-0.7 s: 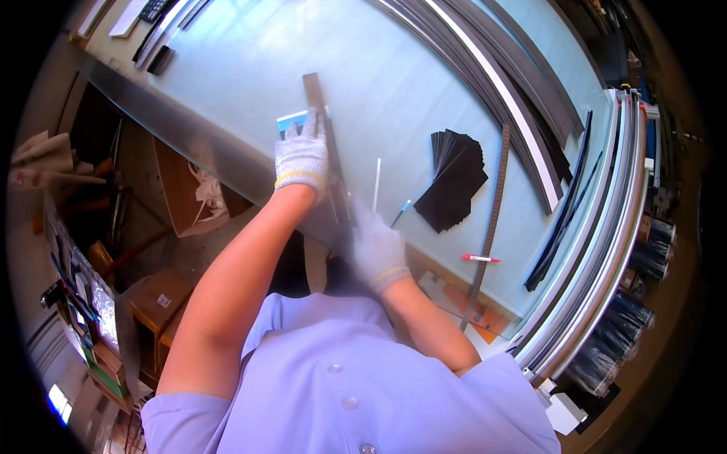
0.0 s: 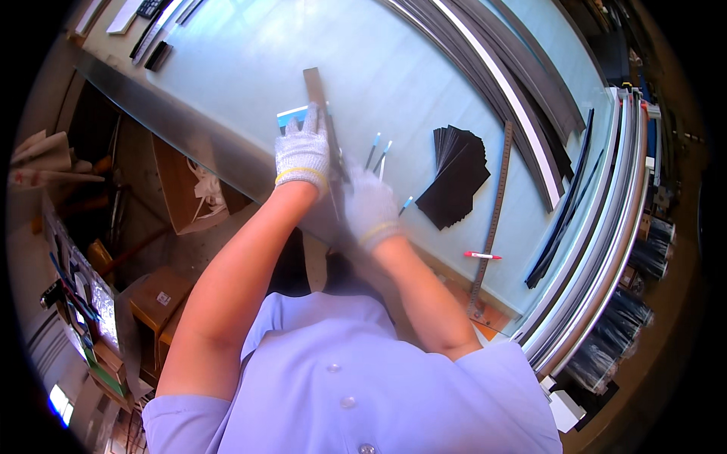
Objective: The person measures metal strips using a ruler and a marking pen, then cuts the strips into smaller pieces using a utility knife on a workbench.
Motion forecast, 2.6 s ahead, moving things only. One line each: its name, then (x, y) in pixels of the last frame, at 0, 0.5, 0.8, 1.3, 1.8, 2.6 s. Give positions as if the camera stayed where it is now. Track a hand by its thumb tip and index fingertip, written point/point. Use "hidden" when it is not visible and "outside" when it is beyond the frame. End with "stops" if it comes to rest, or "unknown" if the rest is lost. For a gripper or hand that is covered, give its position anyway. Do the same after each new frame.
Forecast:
utility knife: (342, 170) (364, 204) (335, 128) (355, 220) (336, 121) (346, 105)
right hand: (346, 185)/(349, 153) (366, 208)/(363, 175) (340, 144)/(341, 117) (359, 237)/(360, 205) (343, 137)/(343, 111) (353, 123)/(354, 97)

